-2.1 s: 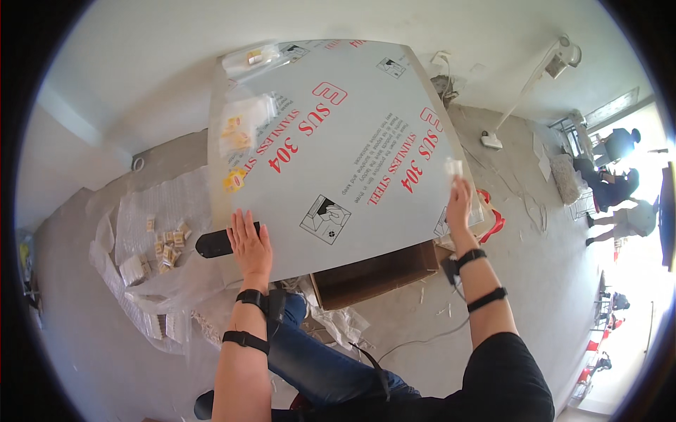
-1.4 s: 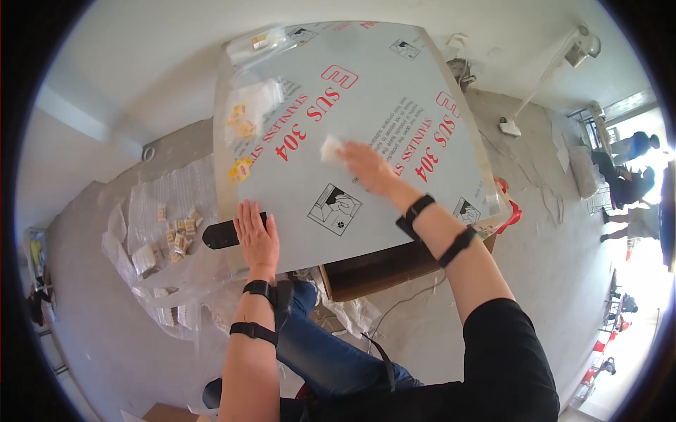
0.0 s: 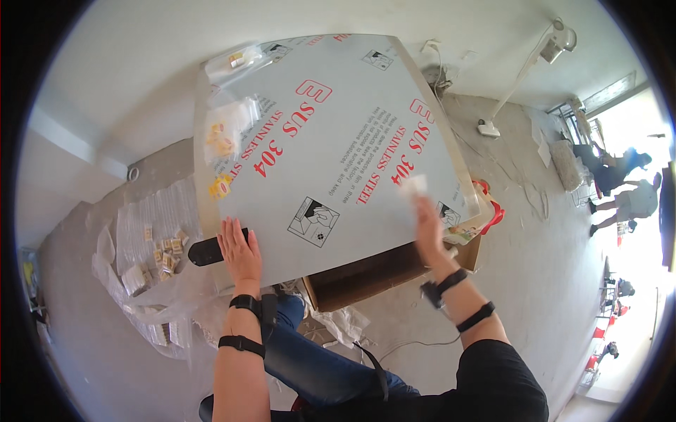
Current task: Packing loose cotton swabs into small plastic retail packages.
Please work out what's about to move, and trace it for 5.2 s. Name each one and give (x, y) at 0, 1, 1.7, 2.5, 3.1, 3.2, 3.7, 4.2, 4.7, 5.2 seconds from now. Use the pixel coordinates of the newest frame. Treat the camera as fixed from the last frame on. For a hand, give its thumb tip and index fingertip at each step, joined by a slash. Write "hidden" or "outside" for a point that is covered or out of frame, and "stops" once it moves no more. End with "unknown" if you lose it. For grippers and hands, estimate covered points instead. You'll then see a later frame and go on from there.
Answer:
white wiping tissue: (414, 187) (323, 256) (253, 211) (440, 185) (363, 225) (441, 173) (305, 179) (376, 242) (444, 223) (441, 195)
large clear bag of loose swabs: (209, 311) (209, 311) (209, 311) (209, 311) (209, 311) (209, 311) (209, 332) (207, 360) (190, 408) outside
right hand: (419, 207)/(415, 197) (352, 257)/(332, 250) (269, 230)/(257, 211) (429, 196)/(435, 182) (387, 228)/(377, 217) (437, 188)/(435, 175) (324, 188)/(313, 176) (394, 243)/(378, 235) (444, 227)/(440, 215) (425, 199)/(420, 186)

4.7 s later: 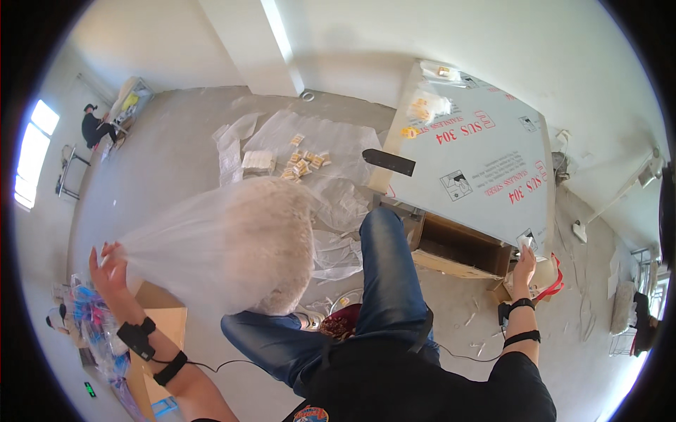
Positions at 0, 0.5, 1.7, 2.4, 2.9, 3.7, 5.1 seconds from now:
white wiping tissue: (526, 243) (533, 217) stops
large clear bag of loose swabs: (248, 248) (212, 286) (215, 317) stops
small clear zip bag: hidden hidden hidden hidden hidden (298, 166) (410, 192)
yellow label card: hidden hidden hidden hidden hidden (298, 166) (410, 192)
bundle of wooden cotton swabs: hidden hidden hidden hidden hidden (298, 166) (410, 192)
left hand: (94, 249)/(106, 244) (120, 309)/(117, 306) (230, 216)/(218, 211) (286, 218)/(285, 213) (295, 178)/(295, 173) (295, 174)/(290, 172) (402, 187)/(399, 193)
right hand: (522, 255)/(523, 244) (520, 224)/(520, 215) (504, 208)/(510, 189) (474, 215)/(478, 201) (489, 220)/(495, 210) (470, 215)/(473, 203) (429, 194)/(425, 191)

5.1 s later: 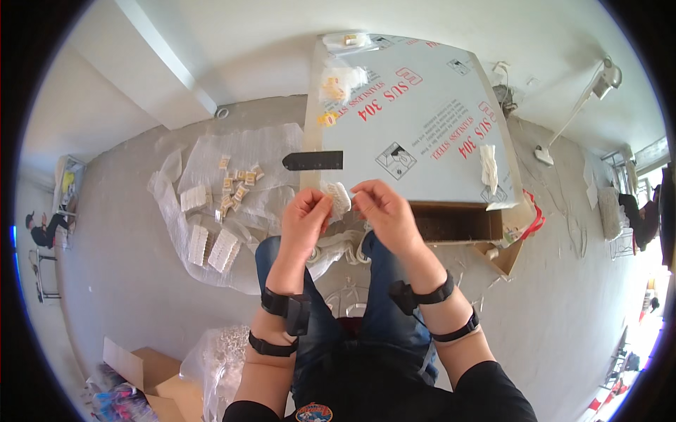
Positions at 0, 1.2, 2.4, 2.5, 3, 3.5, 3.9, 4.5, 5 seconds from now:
small clear zip bag: (337, 199) (330, 148) (319, 141) (319, 145) (323, 149) (335, 143) (345, 139) stops
yellow label card: (337, 199) (329, 149) (315, 144) (314, 148) (319, 153) (338, 145) (348, 141) stops
bundle of wooden cotton swabs: (337, 199) (330, 149) (317, 141) (317, 145) (322, 150) (339, 143) (349, 139) stops
left hand: (327, 197)/(326, 205) (326, 150)/(326, 154) (289, 133)/(303, 138) (291, 134)/(304, 140) (301, 140)/(303, 148) (317, 134)/(319, 141) (334, 131)/(331, 137) (334, 131)/(334, 138) (337, 131)/(338, 140)
right hand: (360, 194)/(355, 192) (340, 144)/(341, 147) (335, 139)/(333, 138) (335, 143)/(332, 142) (337, 144)/(334, 144) (353, 128)/(346, 137) (365, 123)/(355, 134) (365, 125)/(357, 137) (368, 124)/(361, 132)

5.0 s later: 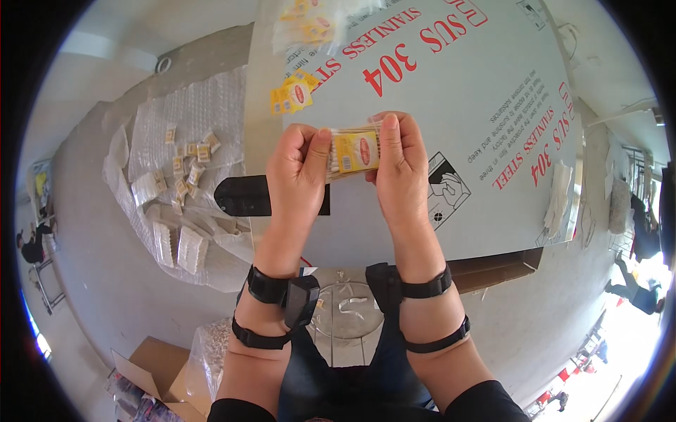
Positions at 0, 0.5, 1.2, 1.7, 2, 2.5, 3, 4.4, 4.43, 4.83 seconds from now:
small clear zip bag: (349, 151) (347, 152) (321, 139) (326, 107) stops
yellow label card: (356, 151) (357, 152) (388, 140) (411, 138) (408, 138) (349, 126) (335, 91) stops
bundle of wooden cotton swabs: (358, 149) (359, 150) (391, 138) (418, 134) (417, 134) (400, 137) (399, 135) (401, 125) stops
left hand: (322, 129)/(324, 144) (321, 126)/(323, 138) (280, 110)/(290, 129) (293, 83)/(292, 93) (300, 90)/(282, 87) (352, 118)/(337, 127) (329, 136)/(330, 114) (372, 243)/(386, 199) (372, 244)/(387, 200) (361, 224)/(373, 196)
right hand: (395, 116)/(374, 125) (391, 120)/(377, 131) (421, 113)/(407, 126) (442, 113)/(430, 126) (436, 111)/(427, 122) (417, 115)/(415, 122) (420, 118)/(416, 122) (414, 161)/(416, 157) (414, 160)/(417, 156) (404, 196)/(407, 189)

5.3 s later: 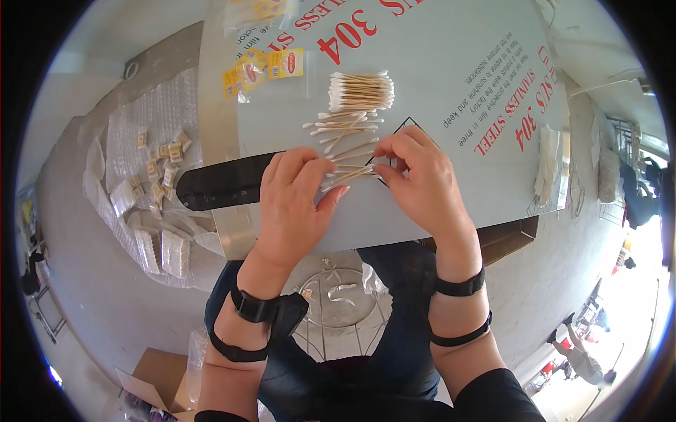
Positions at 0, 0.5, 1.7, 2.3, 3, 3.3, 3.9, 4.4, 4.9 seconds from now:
left hand: (334, 189)/(330, 167) (331, 190)/(329, 181) (326, 150)/(321, 138) (321, 159)/(317, 151) (317, 150)/(315, 143) (311, 143)/(311, 138) (324, 160)/(318, 150) (313, 145)/(309, 140) (313, 146)/(313, 139)
right hand: (381, 168)/(383, 158) (382, 179)/(382, 168) (373, 139)/(378, 129) (386, 136)/(385, 132) (365, 162)/(371, 156) (366, 158)/(373, 154) (369, 152)/(373, 147) (370, 138)/(374, 134) (366, 139)/(367, 136)

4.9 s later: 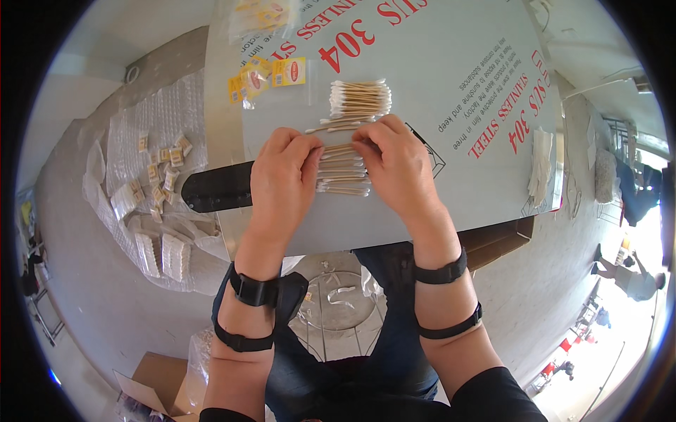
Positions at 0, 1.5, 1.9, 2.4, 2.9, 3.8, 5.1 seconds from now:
small row of cotton swabs: (342, 170) (339, 173) (336, 173) (314, 178) (319, 177) (315, 176) (306, 175)
left hand: (315, 151)/(315, 144) (281, 144)/(309, 141) (277, 159)/(318, 137) (240, 170)/(288, 133) (267, 167)/(309, 126) (225, 156)/(269, 115) (224, 159)/(268, 119)
right hand: (365, 144)/(366, 141) (374, 135)/(362, 134) (375, 138)/(350, 132) (363, 141)/(334, 134) (402, 132)/(363, 122) (360, 139)/(360, 135) (345, 136)/(327, 130)

